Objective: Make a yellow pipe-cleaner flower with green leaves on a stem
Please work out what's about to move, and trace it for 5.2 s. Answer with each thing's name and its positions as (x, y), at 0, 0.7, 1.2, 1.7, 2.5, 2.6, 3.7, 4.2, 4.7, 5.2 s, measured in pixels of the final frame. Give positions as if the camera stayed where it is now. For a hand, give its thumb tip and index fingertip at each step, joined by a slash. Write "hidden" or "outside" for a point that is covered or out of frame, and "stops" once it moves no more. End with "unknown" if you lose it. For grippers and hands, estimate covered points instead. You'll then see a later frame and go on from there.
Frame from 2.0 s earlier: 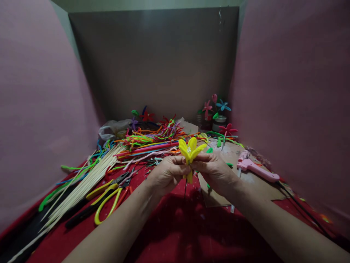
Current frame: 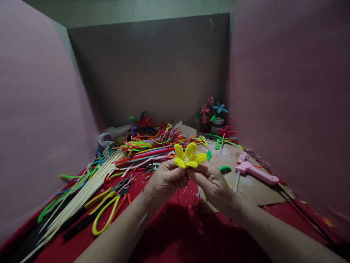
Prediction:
yellow pipe-cleaner flower: (188, 158) (192, 160) (191, 160) (176, 147) (179, 149) (179, 149) (179, 149) (180, 150) (179, 149) (185, 151)
yellowish tape roll with white core: hidden (224, 191) (224, 191) (224, 191) (210, 177) (210, 177) (212, 180) (213, 174) (199, 178) (202, 183)
green pipe-cleaner leaf: (223, 170) (223, 170) (223, 170) (223, 170) (208, 165) (208, 165) (207, 168) stops
left hand: (187, 170)/(188, 169) (192, 169)/(191, 168) (190, 169)/(194, 172) (180, 157)/(184, 164) (183, 161)/(184, 165) (183, 161)/(184, 165) (182, 160)/(184, 164) (183, 161)/(185, 164) (183, 160)/(186, 163) (185, 162)/(191, 170)
right hand: (187, 171)/(178, 167) (186, 170)/(181, 167) (186, 168)/(180, 173) (217, 185)/(208, 180) (211, 183)/(203, 169) (211, 183)/(203, 169) (213, 184)/(208, 184) (217, 178)/(215, 168) (202, 173)/(200, 163) (202, 173)/(192, 171)

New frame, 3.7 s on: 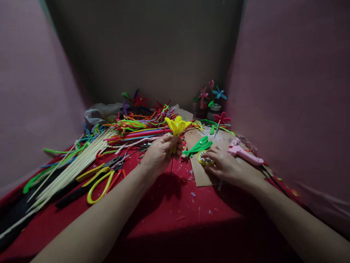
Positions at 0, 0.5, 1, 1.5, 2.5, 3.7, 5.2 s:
yellow pipe-cleaner flower: (177, 127) (177, 128) (178, 127) (183, 129) (183, 131) (188, 134) (193, 134)
yellowish tape roll with white core: (206, 158) (208, 152) (197, 153) (199, 157) hidden hidden (193, 157)
left hand: (179, 138)/(180, 142) (181, 139)/(181, 142) (180, 138)/(183, 140) (183, 139)/(188, 147) (184, 140)/(185, 147) (184, 142)/(183, 151) (190, 145)/(187, 155)
right hand: (206, 162)/(201, 163) (211, 157)/(209, 149) (199, 150)/(196, 142) (198, 150)/(188, 149) (189, 145)/(186, 151) (183, 144)/(179, 144) (187, 144)/(185, 143)

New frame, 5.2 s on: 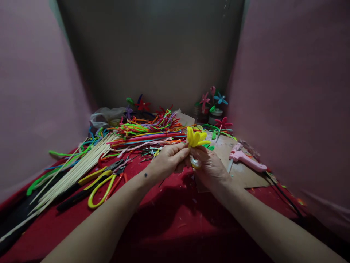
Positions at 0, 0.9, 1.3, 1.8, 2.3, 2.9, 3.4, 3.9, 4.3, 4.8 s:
yellow pipe-cleaner flower: (195, 139) (193, 139) (191, 135) (188, 134) (185, 131) (190, 131) (188, 132) (189, 130) (190, 133) (188, 133)
yellowish tape roll with white core: (196, 162) (193, 162) (191, 158) (191, 156) (188, 152) (191, 153) hidden hidden hidden hidden
left hand: (193, 150)/(190, 160) (183, 154)/(186, 157) (189, 148)/(190, 152) (185, 146)/(185, 150) (181, 142)/(177, 154) (185, 144)/(182, 153) (184, 145)/(182, 154) (185, 142)/(183, 152) (187, 148)/(187, 157) (187, 147)/(183, 156)
right hand: (189, 149)/(188, 148) (186, 150)/(185, 145) (190, 148)/(186, 146) (185, 146)/(180, 141) (180, 140)/(177, 138) (185, 141)/(181, 139) (182, 144)/(179, 138) (187, 142)/(183, 138) (188, 147)/(181, 143) (186, 144)/(182, 140)

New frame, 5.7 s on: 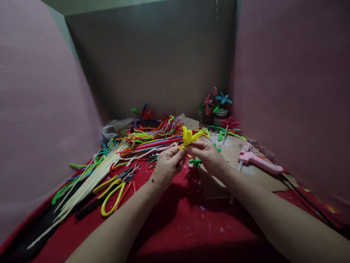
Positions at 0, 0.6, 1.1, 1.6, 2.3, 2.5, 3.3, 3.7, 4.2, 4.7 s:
left hand: (188, 150)/(183, 160) (188, 152)/(189, 159) (191, 156)/(190, 157) (187, 153)/(186, 162) (187, 151)/(186, 156) (186, 151)/(188, 158) (187, 149)/(190, 154) (185, 153)/(181, 129) (191, 153)/(200, 144) (177, 151)/(182, 144)

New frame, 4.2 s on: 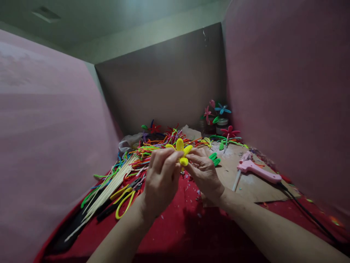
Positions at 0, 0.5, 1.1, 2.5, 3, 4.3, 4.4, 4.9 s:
yellow pipe-cleaner flower: (181, 153) (177, 156) (174, 162) (171, 164) (176, 160) (174, 165) stops
left hand: (180, 164)/(185, 157) (168, 163)/(171, 158) (163, 155)/(169, 146) (177, 178)/(174, 152) (181, 185)/(187, 166) (179, 176)/(174, 142) (179, 177)/(173, 143) (174, 184)/(165, 150)
right hand: (180, 162)/(176, 160) (178, 164)/(173, 162) (176, 170)/(170, 169) (174, 173)/(167, 172) (180, 166)/(175, 170) (175, 171)/(169, 168) (175, 170)/(169, 168) (177, 168)/(172, 167)

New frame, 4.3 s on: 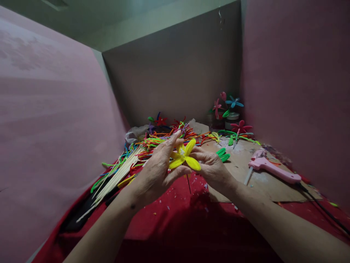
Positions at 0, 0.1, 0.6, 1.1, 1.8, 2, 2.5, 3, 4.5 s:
yellow pipe-cleaner flower: (184, 156) (184, 155) (185, 155) (184, 154) (177, 175) (188, 149) (197, 141) (195, 141) (191, 145)
left hand: (189, 168)/(185, 132) (188, 169)/(183, 133) (183, 176)/(174, 139) (173, 147)/(173, 140) (194, 154)/(194, 153) (176, 133)/(175, 132) (198, 157)/(195, 156) (192, 153)/(190, 161) (191, 156)/(188, 162)
right hand: (184, 162)/(177, 160) (185, 162)/(178, 160) (186, 160)/(180, 159) (185, 162)/(180, 161) (182, 180)/(181, 185) (188, 157)/(185, 155) (196, 146)/(195, 146) (191, 150)/(190, 148) (188, 154)/(185, 150)

